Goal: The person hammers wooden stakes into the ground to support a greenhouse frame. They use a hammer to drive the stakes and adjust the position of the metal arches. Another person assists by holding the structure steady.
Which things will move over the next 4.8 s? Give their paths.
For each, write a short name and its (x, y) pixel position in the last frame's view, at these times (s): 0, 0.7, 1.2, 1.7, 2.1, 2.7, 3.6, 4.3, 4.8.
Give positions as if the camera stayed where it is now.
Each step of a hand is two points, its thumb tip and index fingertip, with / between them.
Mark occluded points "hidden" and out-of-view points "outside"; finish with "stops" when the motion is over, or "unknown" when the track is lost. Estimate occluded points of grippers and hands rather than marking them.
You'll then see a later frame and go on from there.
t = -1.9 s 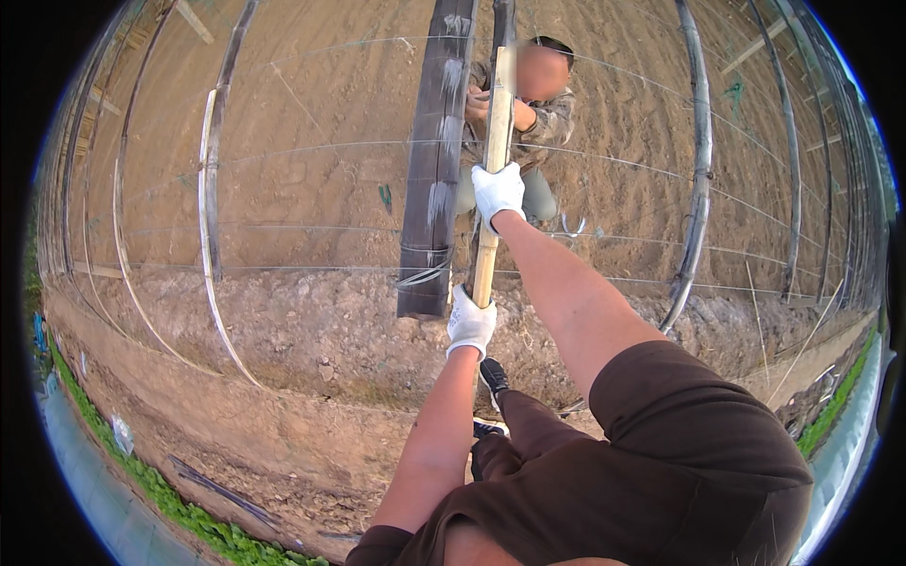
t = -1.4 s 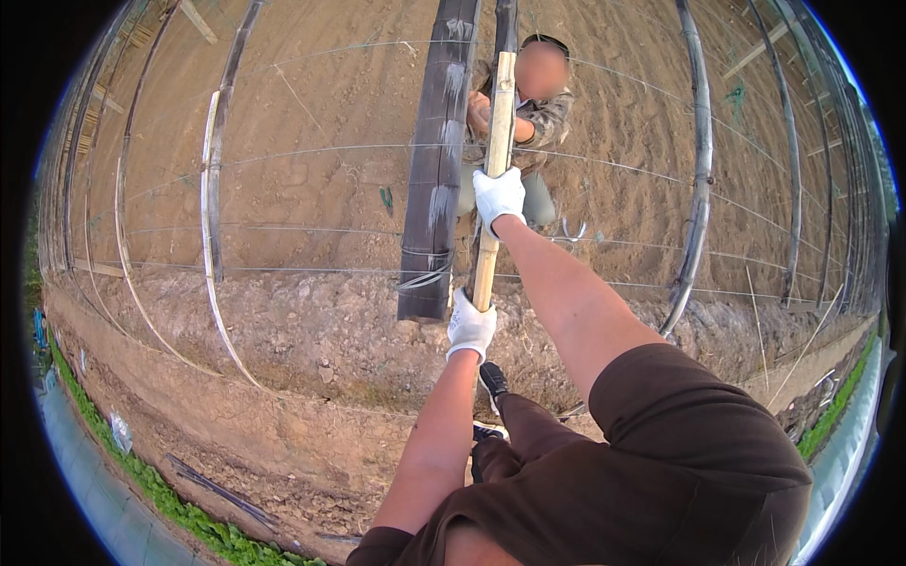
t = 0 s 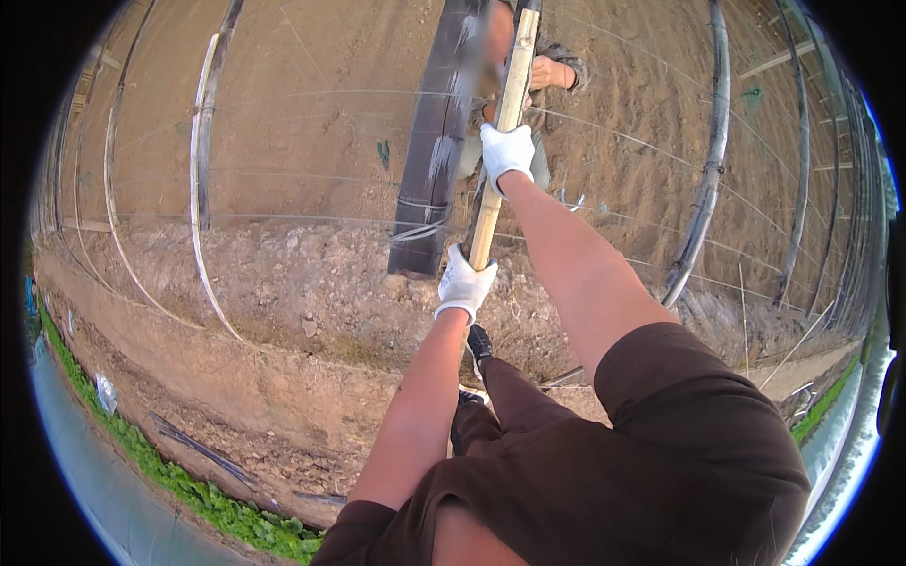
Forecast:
hammer with blue cloth tied at the head: hidden hidden (459, 439) (459, 439) (459, 439) (459, 439) (444, 436) (482, 486) (554, 468)
short wide split bamboo piece: hidden (425, 415) (425, 415) (425, 415) (425, 415) (425, 415) (433, 443) (469, 484) (548, 468)
wooden folding stool with red webbing: hidden (449, 501) (449, 501) (449, 501) (449, 501) (449, 501) (449, 501) (455, 525) (494, 507)
left hand: (495, 266)/(460, 248) (440, 529)/(445, 534) (385, 524)/(389, 528) (292, 462)/(292, 464) (323, 501)/(322, 504) (431, 440)/(428, 445) (439, 435)/(437, 439) (476, 480)/(470, 478) (553, 469)/(549, 468)
right hand: (485, 127)/(510, 133) (489, 111)/(515, 114) (573, 228)/(582, 218) (525, 548)/(520, 556) (559, 512)/(561, 510) (483, 484)/(490, 479) (427, 473)/(433, 460) (455, 536)/(449, 530) unknown

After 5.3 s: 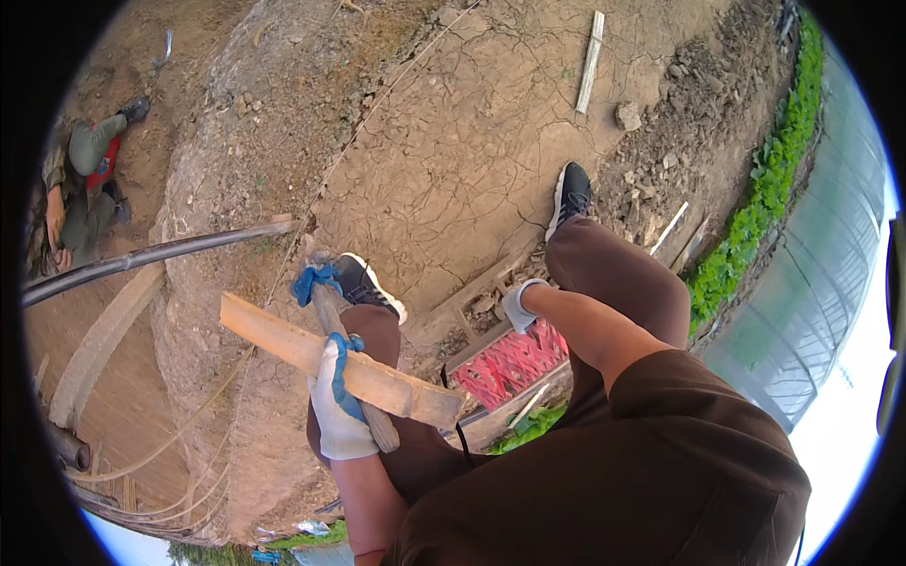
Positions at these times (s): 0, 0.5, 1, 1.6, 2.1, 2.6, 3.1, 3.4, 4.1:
hammer with blue cloth tied at the head: (340, 340) (367, 289) (412, 258) (386, 173) (75, 199) (238, 93) (376, 156) (417, 211) (312, 316)
short wide split bamboo piece: (340, 368) (355, 297) (374, 256) (338, 127) hidden (206, 16) (308, 128) (326, 182) (277, 259)
long thin pale bamboo strip: (658, 241) (658, 241) (658, 241) (624, 260) (610, 273) (612, 276) (600, 271) (631, 224) (747, 97)
wooden folding stool with red webbing: (498, 340) (478, 316) stops
left hand: (328, 339)/(334, 335) (338, 267)/(337, 257) (399, 228)/(400, 202) (339, 123)/(352, 116) unknown
right hand: (525, 331)/(524, 321) (462, 300)/(453, 265) (695, 257)/(697, 250) (619, 258)/(628, 266) (615, 254)/(625, 257) (616, 261)/(625, 260) (602, 271)/(602, 268) (626, 255)/(632, 253) (765, 155)/(754, 151)

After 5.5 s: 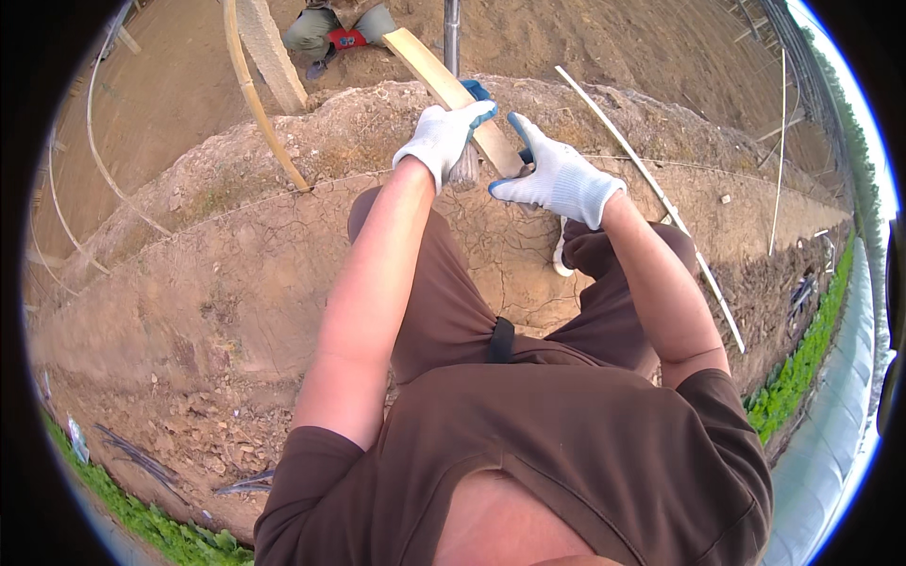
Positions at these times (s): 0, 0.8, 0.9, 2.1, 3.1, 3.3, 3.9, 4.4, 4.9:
hammer with blue cloth tied at the head: (469, 139) (406, 205) (412, 215) (524, 293) stops
short wide split bamboo piece: (456, 96) (497, 223) (497, 223) (490, 254) (498, 222) stops
short weathered bamboo stake: hidden hidden hidden (655, 229) (534, 167) (490, 187) (413, 122) (433, 114) (440, 117)
left hand: (491, 104)/(485, 96) (414, 212)/(390, 174) (424, 225)/(398, 185) (467, 269)/(454, 261) (492, 209)/(484, 182) (506, 219)/(514, 196) (415, 135)/(411, 142) (435, 131)/(425, 138) (444, 136)/(436, 140)
right hand: (496, 195)/(519, 130) (448, 220)/(434, 255) (444, 217)/(424, 254) (623, 223)/(623, 232) (530, 195)/(527, 204) (525, 231)/(530, 234) (500, 250)/(510, 267) (495, 258)/(502, 269) (496, 261)/(498, 268)

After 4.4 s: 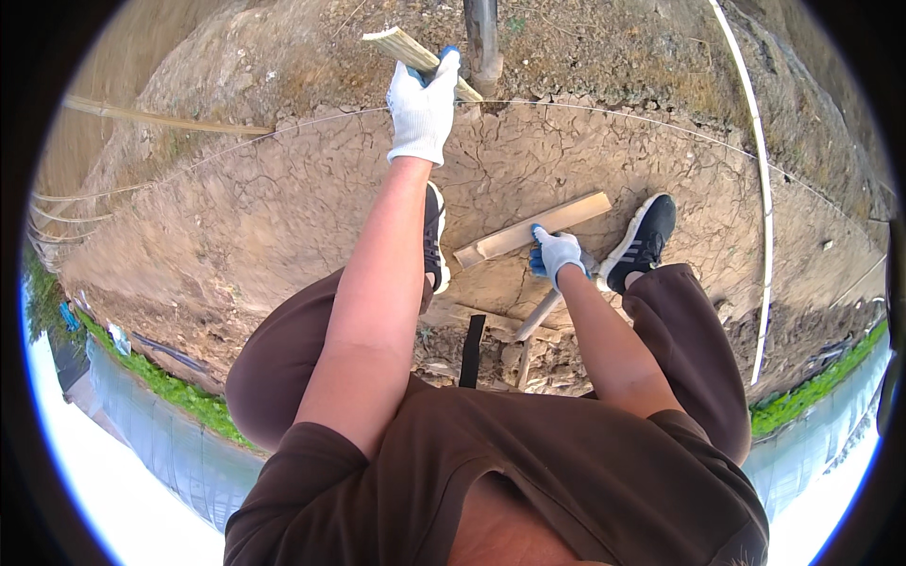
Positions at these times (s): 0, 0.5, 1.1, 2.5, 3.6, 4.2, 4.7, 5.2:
hammer with blue cloth tied at the head: (544, 303) (544, 303) (559, 290) (572, 49) (597, 3) (552, 31) outside (549, 51)
short weathered bamboo stake: (423, 62) (442, 66) (474, 46) (510, 46) (499, 28) (511, 10) (515, 36) (526, 36)
left hand: (452, 54)/(436, 60) (472, 64)/(457, 66) (512, 51)/(493, 47) (528, 59)/(512, 50) (516, 37)/(471, 10) (525, 27)/outside (519, 60)/(479, 32) (525, 63)/(478, 34)
right hand: (533, 226)/(538, 241) (533, 229)/(532, 238) (549, 278)/(559, 287) (580, 94)/(610, 88) (593, 57)/(610, 66) (567, 59)/(588, 62) (574, 51)/(598, 49) (574, 63)/(599, 63)

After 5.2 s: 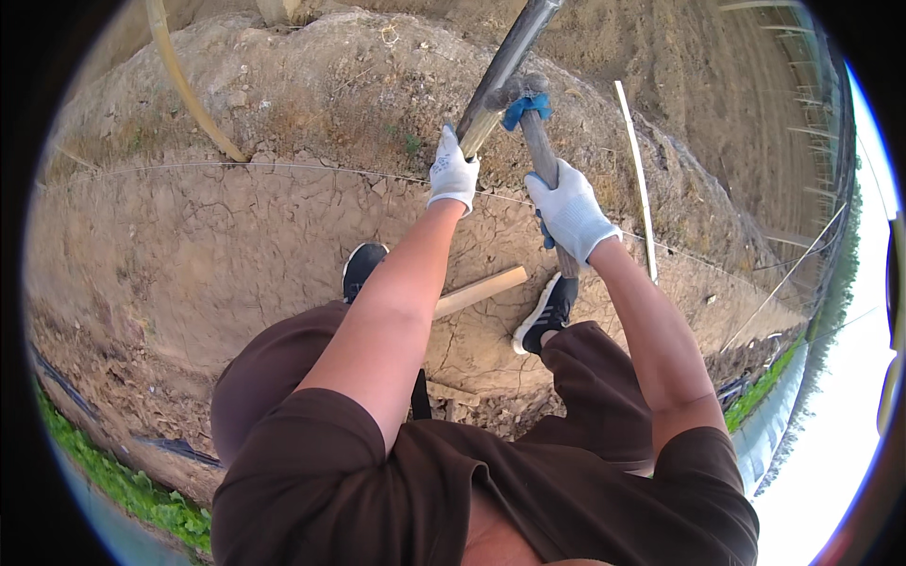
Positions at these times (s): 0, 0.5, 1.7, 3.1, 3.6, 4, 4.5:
hammer with blue cloth tied at the head: (541, 153) (543, 131) (612, 77) (691, 63) (694, 71) (531, 172) (433, 145)
short weathered bamboo stake: (476, 136) (465, 134) (460, 138) (453, 149) (451, 152) (447, 158) (447, 158)
left hand: (469, 158)/(439, 128) (467, 156)/(435, 129) (467, 156)/(442, 139) (466, 157)/(424, 131) (465, 165)/(423, 131) (416, 188)/(383, 157) (371, 240)/(349, 246)
right hand: (539, 162)/(550, 164) (538, 150)/(553, 159) (550, 124)/(558, 135) (607, 84)/(607, 106) (621, 92)/(619, 110) (507, 213)/(518, 220) (421, 181)/(436, 183)

